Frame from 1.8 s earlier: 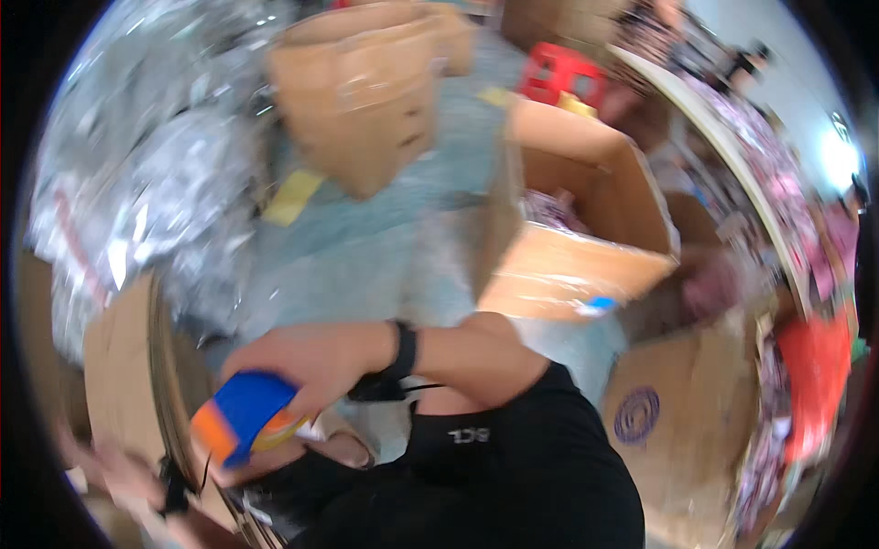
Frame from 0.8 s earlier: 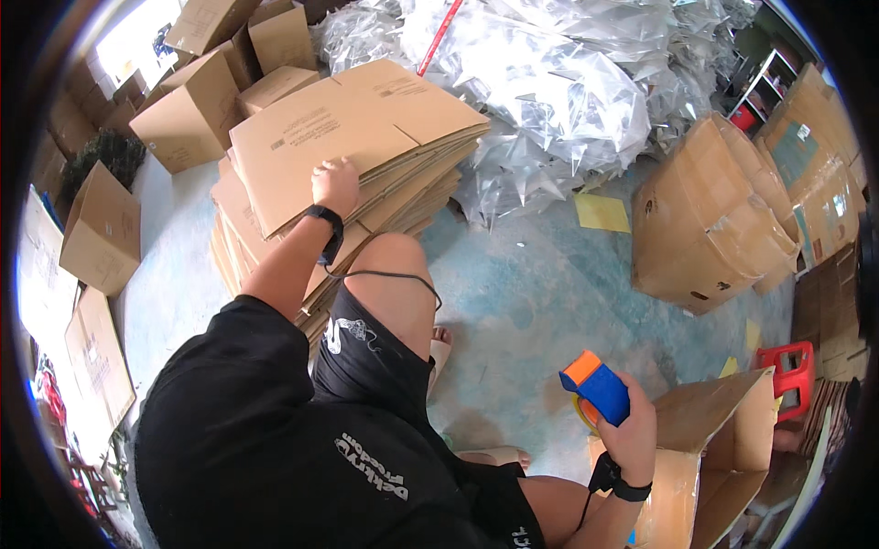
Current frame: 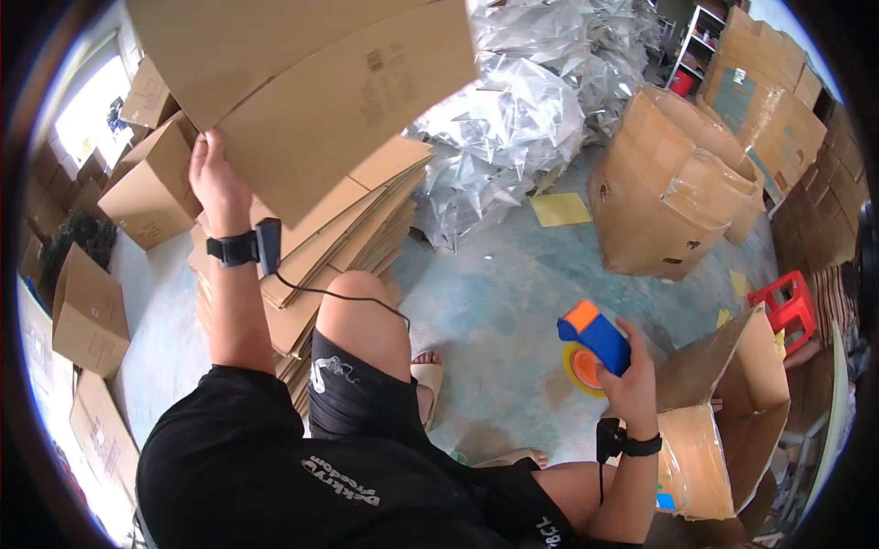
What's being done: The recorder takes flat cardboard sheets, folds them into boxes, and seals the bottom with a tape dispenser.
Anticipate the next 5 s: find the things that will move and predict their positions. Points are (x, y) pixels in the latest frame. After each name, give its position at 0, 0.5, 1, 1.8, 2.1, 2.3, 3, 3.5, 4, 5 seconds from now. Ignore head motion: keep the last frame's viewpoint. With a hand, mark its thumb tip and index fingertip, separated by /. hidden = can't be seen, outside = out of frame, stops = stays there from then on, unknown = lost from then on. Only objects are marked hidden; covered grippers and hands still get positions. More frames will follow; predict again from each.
blue and orange tape dispenser: (593, 343) (654, 354) (616, 441) (699, 459) (679, 439) (664, 424) (601, 363) (582, 377) (597, 377) (572, 369)
brown printed cardboard carton: (309, 82) (646, 179) (634, 255) (651, 255) (661, 319) (630, 350) (599, 297) (610, 333) (626, 337) (588, 326)
left hand: (210, 130)/(222, 120) (488, 205)/(506, 198) (516, 264)/(530, 262) (524, 270)/(542, 270) (524, 297)/(534, 301) (518, 318)/(514, 321) (604, 333)/(592, 299) (556, 356)/(599, 347) (542, 302)/(570, 303) (504, 245)/(477, 244)
right hand: (601, 371)/(616, 328) (668, 380)/(671, 330) (674, 415)/(663, 374) (685, 456)/(671, 429) (626, 531)/(620, 502) (635, 498)/(630, 467) (597, 375)/(602, 347) (581, 391)/(590, 358) (611, 387)/(617, 365) (582, 384)/(591, 355)

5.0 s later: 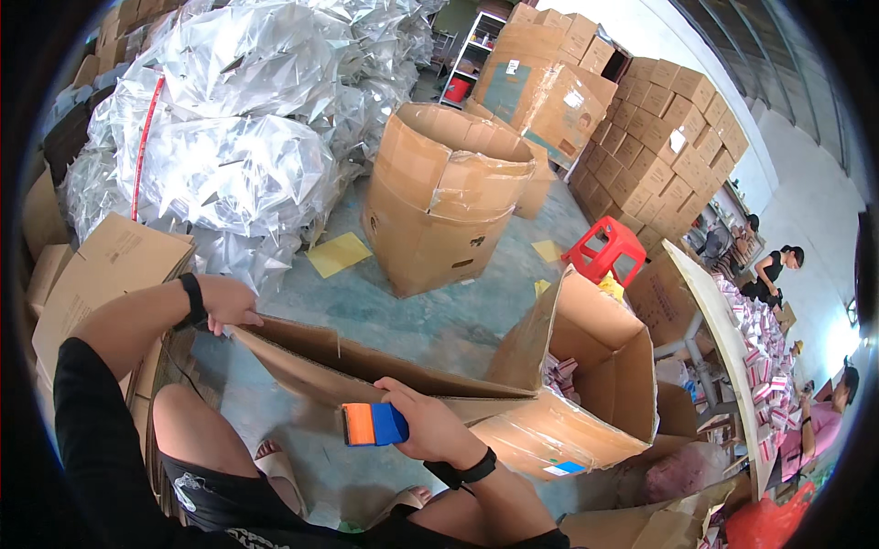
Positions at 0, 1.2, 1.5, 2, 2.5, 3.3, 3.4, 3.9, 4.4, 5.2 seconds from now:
blue and orange tape dispenser: (374, 424) (460, 389) (403, 410) (407, 412) (488, 341) (474, 383) (471, 398) (452, 439) (402, 390) (380, 392)
brown printed cardboard carton: (371, 377) (370, 381) (373, 386) (375, 388) (379, 383) (378, 395) (378, 398) (376, 405) (363, 406) (350, 400)
left hand: (267, 326)/(247, 332) (275, 358)/(249, 374) (309, 408)/(278, 388) (271, 452)/(287, 435) (311, 388)/(305, 325) (304, 375)/(284, 319) (306, 376)/(282, 316) (319, 392)/(326, 343) (328, 400)/(329, 344) (351, 368)/(362, 382)
right hand: (392, 433)/(385, 405) (476, 396)/(459, 382) (410, 412)/(408, 411) (416, 413)/(414, 408) (490, 360)/(502, 335) (482, 389)/(476, 367) (481, 407)/(476, 383) (463, 444)/(455, 415) (415, 411)/(412, 367) (397, 415)/(374, 369)

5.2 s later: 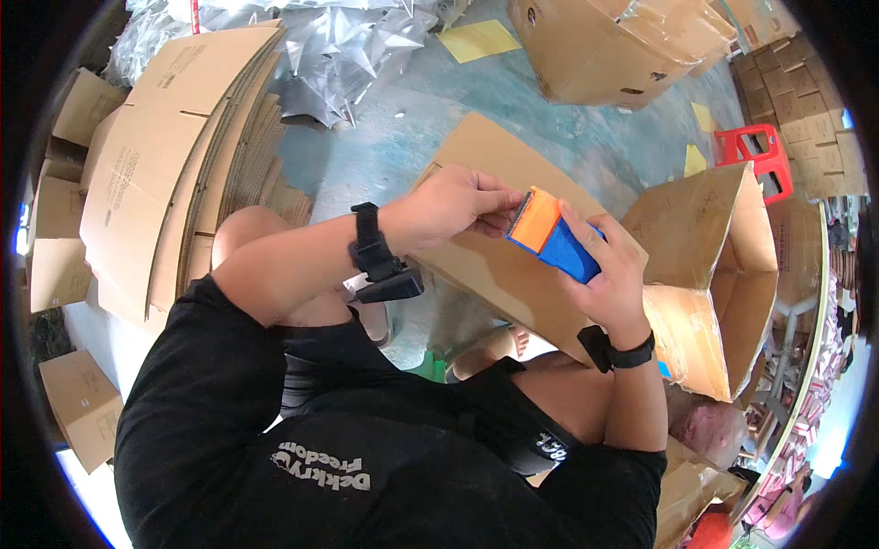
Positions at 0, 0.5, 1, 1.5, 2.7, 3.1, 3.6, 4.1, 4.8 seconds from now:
blue and orange tape dispenser: (555, 236) (538, 221) (509, 210) (584, 256) hidden (534, 357) (515, 327) (562, 285) (496, 289)
brown printed cardboard carton: (515, 240) (515, 240) (509, 232) (519, 233) (524, 236) (532, 200) (508, 171) (521, 141) (483, 128)
left hand: (516, 189)/(523, 209) (404, 129)/(407, 141) (431, 165)/(423, 164) (449, 159)/(425, 169) (431, 166)/(390, 173) (444, 68)/(447, 42) (465, 286)/(492, 220) (422, 216)/(491, 202) (429, 251)/(475, 234)
right hand: (563, 269)/(561, 206) (559, 251)/(536, 205) (533, 231)/(513, 199) (602, 283)/(585, 239) (584, 313)/(587, 308) (527, 366)/(516, 339) (534, 364)/(523, 298) (562, 324)/(591, 253) (514, 322)/(525, 249)

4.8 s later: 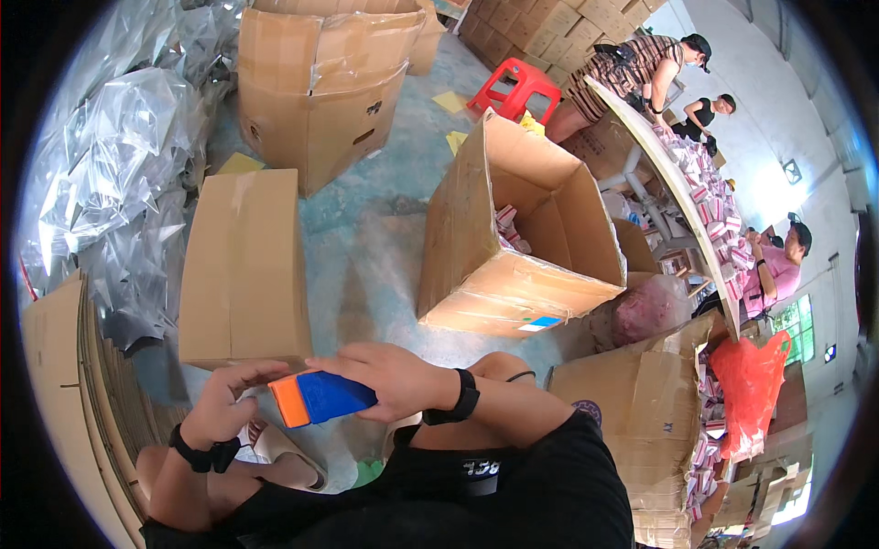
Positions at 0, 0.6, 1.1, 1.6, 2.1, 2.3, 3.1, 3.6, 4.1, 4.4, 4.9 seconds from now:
blue and orange tape dispenser: (320, 398) (315, 382) (332, 368) (365, 357) (352, 355) (345, 362) (312, 380) (300, 372) (280, 401) (268, 485) (251, 451)
brown printed cardboard carton: (244, 270) (244, 270) (244, 270) (244, 270) (244, 270) (244, 270) (240, 271) (242, 257) (249, 263) (300, 317) (298, 295)
left hand: (260, 404)/(281, 369) (262, 375)/(273, 373) (231, 347)/(236, 355) (161, 340)/(165, 349) (194, 349)/(194, 354) (177, 312)/(181, 323) (288, 348)/(259, 301) (257, 350)/(250, 308) (169, 299)/(178, 295) (188, 296)/(188, 270) (225, 336)/(186, 272)
right hand: (359, 409)/(312, 357) (348, 399)/(309, 341) (378, 391)/(323, 362) (411, 366)/(359, 348) (377, 359)/(339, 339) (356, 363)/(334, 350) (328, 376)/(299, 363) (318, 376)/(286, 361) (305, 406)/(277, 394) (303, 488)/(265, 473) (290, 454)/(241, 431)

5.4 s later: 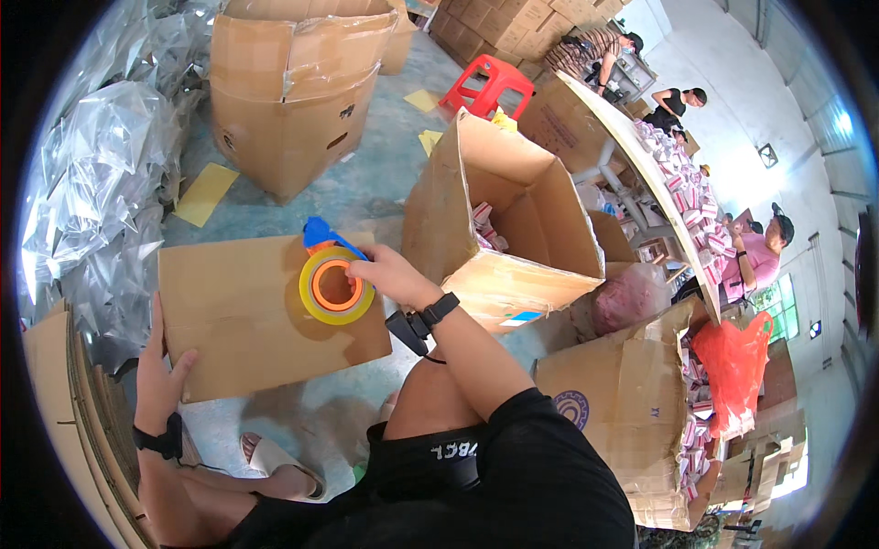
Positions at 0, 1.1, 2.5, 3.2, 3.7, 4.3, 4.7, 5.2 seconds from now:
blue and orange tape dispenser: (334, 274) (367, 470) (364, 458) (359, 455) stops
brown printed cardboard carton: (268, 313) (287, 327) (297, 316) stops
left hand: (192, 356)/(157, 292) (210, 272)/(192, 237) (220, 279)/(200, 234) (215, 282)/(193, 237) stops
right hand: (347, 278)/(341, 260) (373, 454)/(341, 445) (383, 443)/(347, 429) (379, 438)/(341, 426) stops

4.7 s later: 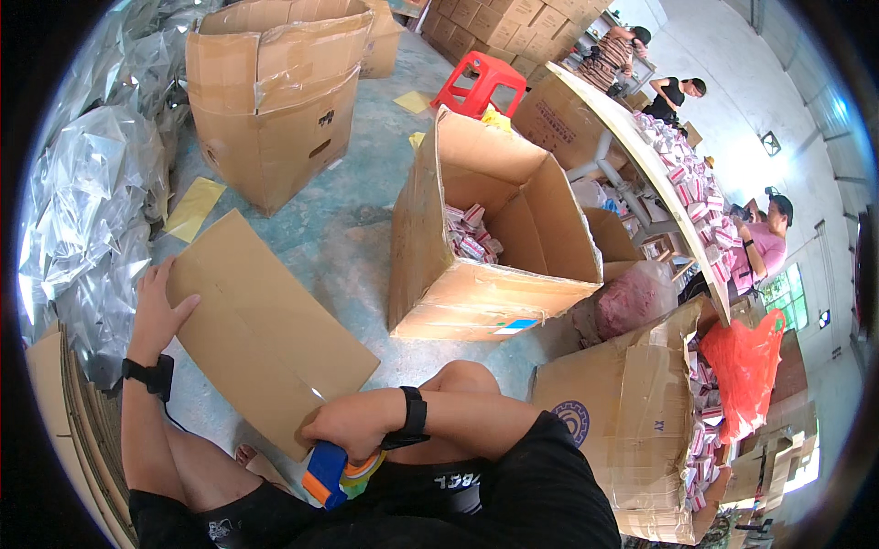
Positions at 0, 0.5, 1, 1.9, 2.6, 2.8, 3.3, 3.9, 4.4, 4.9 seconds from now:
blue and orange tape dispenser: (334, 475) (332, 474) (332, 474) (345, 480) (359, 300) (353, 311) (310, 365) (314, 404) stops
brown printed cardboard carton: (268, 334) (267, 333) (266, 333) (286, 335) (284, 326) (278, 292) (266, 283) stops
left hand: (191, 303)/(169, 258) (191, 304)/(169, 257) (192, 304)/(168, 257) (208, 313)/(193, 255) (221, 337)/(193, 267) (240, 373)/(217, 300) (220, 378)/(217, 330) (221, 368)/(221, 334) stops
right hand: (356, 459)/(318, 444) (355, 460)/(319, 446) (353, 460)/(316, 445) (366, 472)/(330, 461) (373, 310)/(383, 295) (363, 327)/(364, 316) (329, 372)/(328, 337) (334, 410)/(320, 379) (340, 406)/(318, 378) (341, 408)/(318, 380)

